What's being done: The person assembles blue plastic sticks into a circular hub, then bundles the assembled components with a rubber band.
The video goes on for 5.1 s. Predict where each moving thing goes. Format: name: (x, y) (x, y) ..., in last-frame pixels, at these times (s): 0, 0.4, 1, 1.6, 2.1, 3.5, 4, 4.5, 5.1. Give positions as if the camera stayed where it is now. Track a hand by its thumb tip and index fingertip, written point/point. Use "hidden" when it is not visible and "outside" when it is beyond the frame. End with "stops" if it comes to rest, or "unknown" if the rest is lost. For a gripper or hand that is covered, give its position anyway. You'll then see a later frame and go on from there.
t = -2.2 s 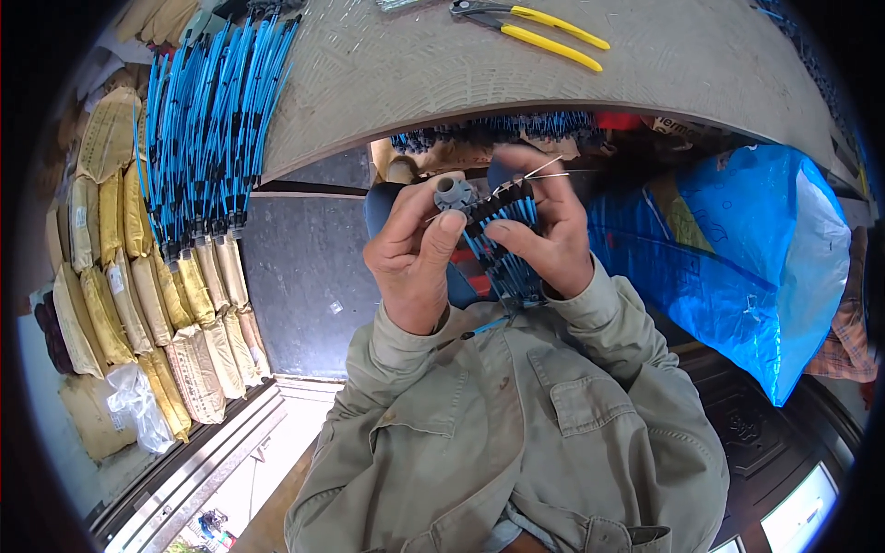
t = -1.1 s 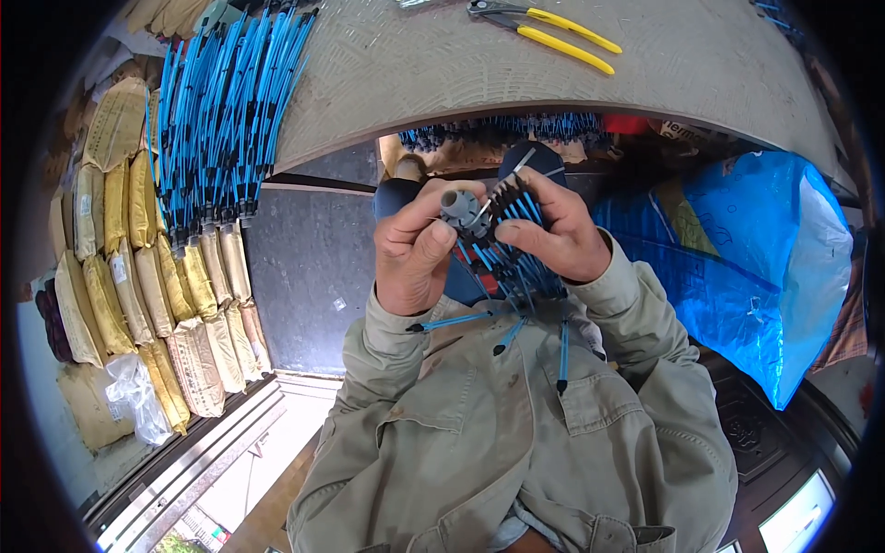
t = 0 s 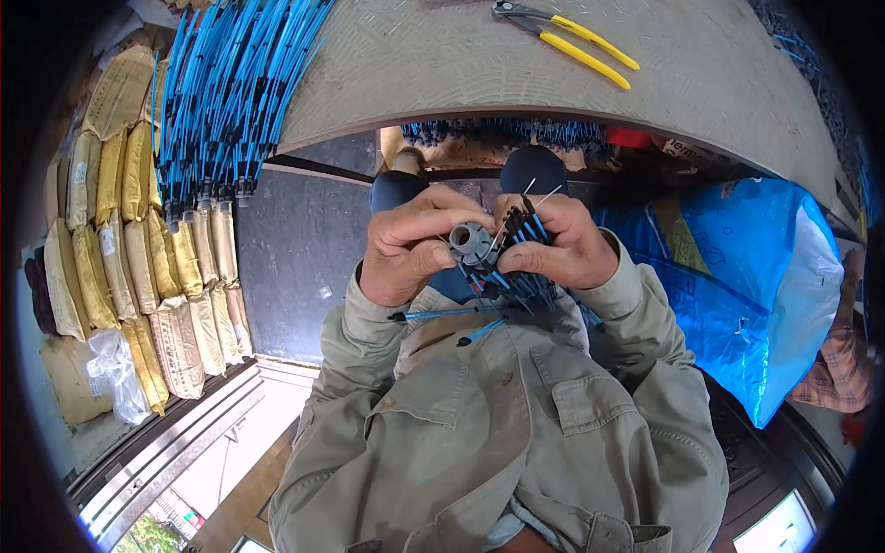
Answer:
blue stick bundle with grey circular hub: (491, 260) (494, 263) (493, 282) (527, 301) (490, 224) (471, 200) (469, 202) (469, 206) (452, 230)
left hand: (454, 266)/(481, 221) (457, 275)/(484, 235) (458, 293)/(491, 258) (489, 323)/(529, 240) (482, 245)/(482, 192) (460, 206)/(455, 164) (458, 208)/(452, 168) (468, 214)/(460, 179) (444, 240)/(442, 196)
right hand: (501, 275)/(501, 249) (505, 282)/(504, 257) (510, 306)/(521, 276) (533, 334)/(545, 295) (485, 250)/(510, 234) (488, 212)/(489, 193) (492, 211)/(496, 176) (497, 221)/(496, 178) (495, 249)/(486, 215)

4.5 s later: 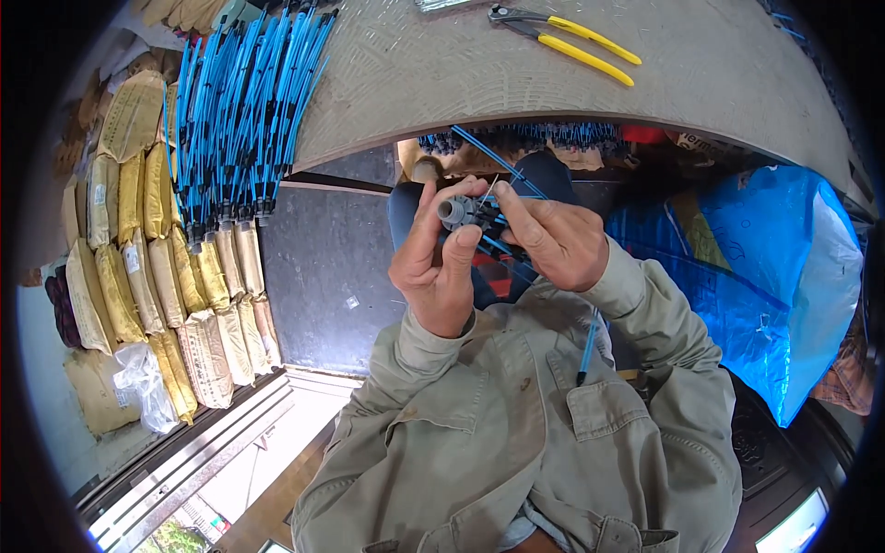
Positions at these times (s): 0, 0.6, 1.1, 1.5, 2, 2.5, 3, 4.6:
blue stick bundle with grey circular hub: (478, 217) (463, 242) (463, 249) (487, 273) (507, 299) (482, 291) (394, 323) (397, 274)
yellow-handled pliers: (567, 37) (567, 37) (567, 37) (567, 37) (567, 37) (567, 37) (567, 37) (489, 193)
left hand: (476, 226)/(468, 191) (454, 252)/(452, 209) (447, 256)/(446, 212) (509, 284)/(486, 239) (536, 289)/(515, 271) (477, 288)/(445, 278) (430, 302)/(389, 295) (426, 268)/(403, 254)
right hand: (509, 229)/(502, 188) (508, 258)/(496, 225) (510, 248)/(495, 237) (536, 272)/(523, 263) (548, 297)/(551, 276) (494, 174)/(488, 182) (463, 272)/(446, 248) (502, 163)/(474, 143)

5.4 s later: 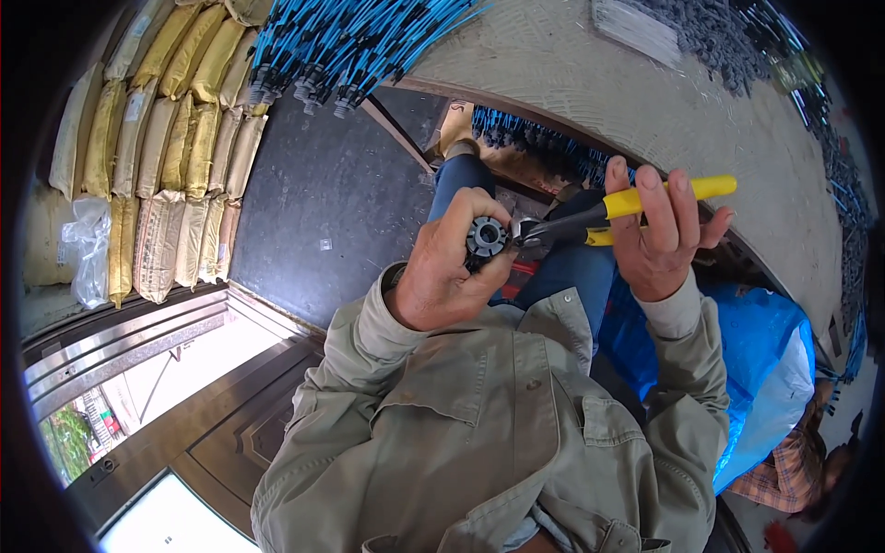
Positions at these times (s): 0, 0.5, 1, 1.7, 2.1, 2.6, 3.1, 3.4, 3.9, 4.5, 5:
blue stick bundle with grey circular hub: (485, 238) (483, 239) (483, 295) (475, 286) (469, 275) (489, 282) (494, 264) (494, 256) (490, 251) (457, 239) (429, 262)
yellow-handled pliers: (608, 217) (588, 232) (576, 322) (571, 324) (565, 312) (573, 326) (588, 273) (594, 261) (583, 260) (534, 195) (547, 172)
left hand: (505, 251)/(501, 215) (501, 254)/(499, 210) (512, 349)/(543, 283) (495, 359)/(536, 282) (492, 354)/(533, 279) (496, 357)/(543, 289) (528, 326)/(541, 240) (537, 314)/(544, 230) (536, 310)/(535, 227) (508, 257)/(481, 193) (477, 278)/(469, 241)
right hand: (610, 178)/(607, 167) (601, 218)/(619, 212) (633, 360)/(603, 339) (606, 407)/(568, 352) (626, 358)/(579, 304) (621, 380)/(575, 336) (626, 287)/(616, 241) (643, 265)/(629, 221) (620, 276)/(629, 253) (495, 239)/(494, 217) (509, 247)/(498, 220)

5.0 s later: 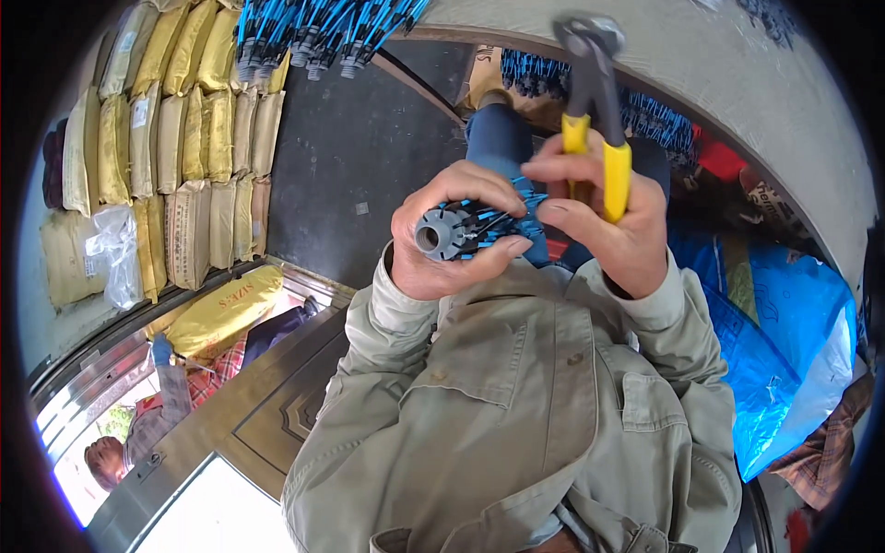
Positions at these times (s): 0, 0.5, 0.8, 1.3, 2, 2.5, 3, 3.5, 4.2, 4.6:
blue stick bundle with grey circular hub: (466, 228) (435, 219) (445, 216) (476, 221) (476, 219) (476, 273) (390, 442) (394, 419) (401, 357) (411, 354)
yellow-handled pliers: (595, 122) (537, 137) (540, 128) (549, 113) (540, 118) (598, 278) (458, 452) (390, 400) (458, 347) (438, 358)
left hand: (522, 244)/(511, 203) (501, 243)/(477, 183) (509, 239)/(484, 176) (527, 238)/(506, 201) (521, 227)/(505, 195) (525, 278)/(507, 252) (421, 446)/(406, 437) (433, 429)/(416, 409) (446, 362)/(430, 344) (447, 362)/(446, 327)
right hand: (556, 207)/(543, 178) (486, 227)/(489, 203) (483, 223)/(490, 200) (517, 211)/(522, 189) (523, 203)/(518, 172) (622, 270)/(624, 249) (480, 458)/(474, 453) (402, 439)/(408, 428) (447, 382)/(454, 372) (440, 389)/(443, 377)

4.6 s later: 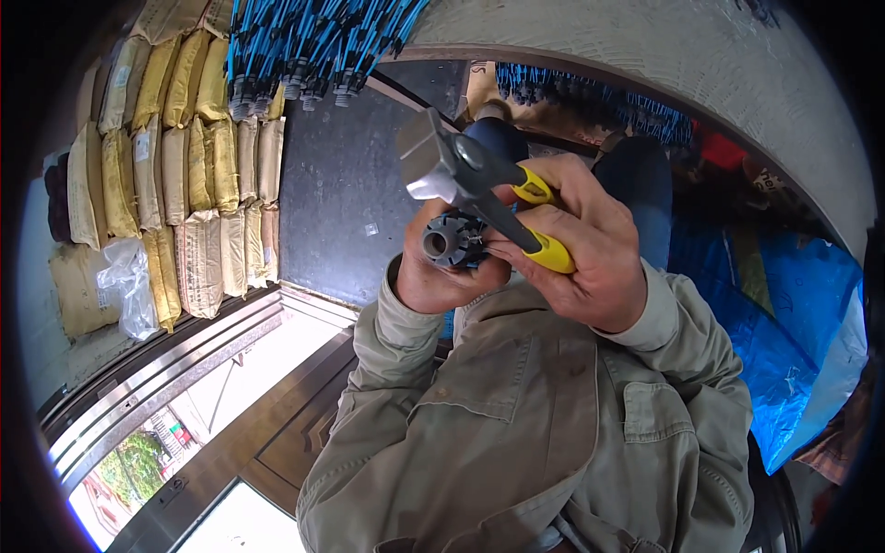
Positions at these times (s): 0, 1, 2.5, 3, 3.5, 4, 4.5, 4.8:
blue stick bundle with grey circular hub: (454, 241) (455, 235) (466, 234) (475, 247) (556, 340) (481, 271) (486, 258) (487, 256)
yellow-handled pliers: (495, 196) (564, 207) (583, 205) (587, 223) (650, 365) (582, 279) (589, 272) (600, 273)
left hand: (497, 252)/(494, 193) (510, 235)/(485, 202) (517, 240)/(499, 215) (516, 249)/(503, 226) (578, 370)/(581, 307) (533, 339)/(539, 247) (530, 329)/(539, 230) (529, 312)/(542, 234)
right hand: (500, 249)/(505, 220) (599, 217)/(589, 191) (584, 165)/(584, 155) (594, 209)/(606, 199) (676, 363)/(667, 386) (616, 346)/(611, 273) (642, 323)/(619, 251) (694, 344)/(629, 262)

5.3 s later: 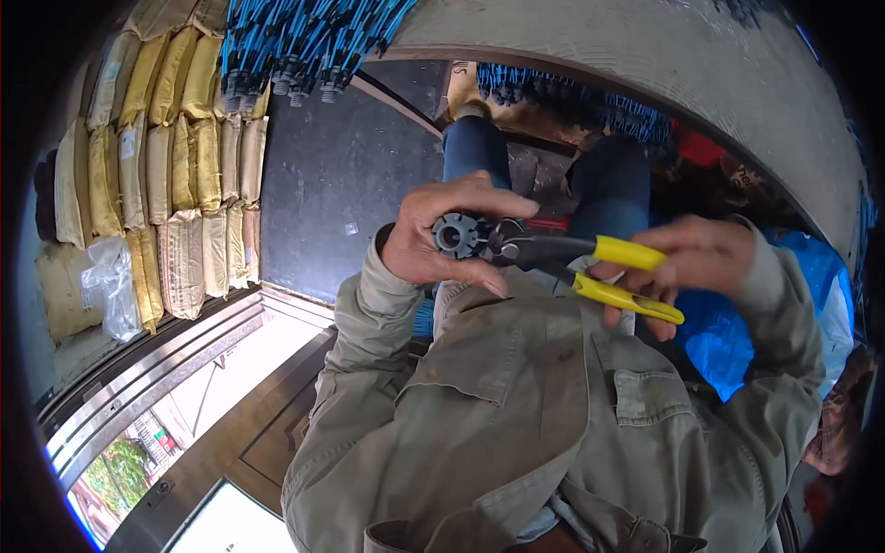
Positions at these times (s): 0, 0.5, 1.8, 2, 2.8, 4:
blue stick bundle with grey circular hub: (463, 236) (462, 236) (446, 227) (440, 234) (453, 244) (302, 289)
yellow-handled pliers: (581, 263) (575, 227) (563, 227) (552, 238) (582, 232) (697, 61)
left hand: (504, 293)/(516, 205) (510, 297)/(505, 207) (494, 283)/(484, 204) (481, 300)/(470, 211) (452, 302)/(471, 203) (210, 322)/(280, 110)
right hand: (659, 335)/(602, 275) (643, 231)/(623, 195) (599, 270)/(606, 245) (583, 274)/(591, 244) (624, 269)/(625, 243) (708, 82)/(725, 64)

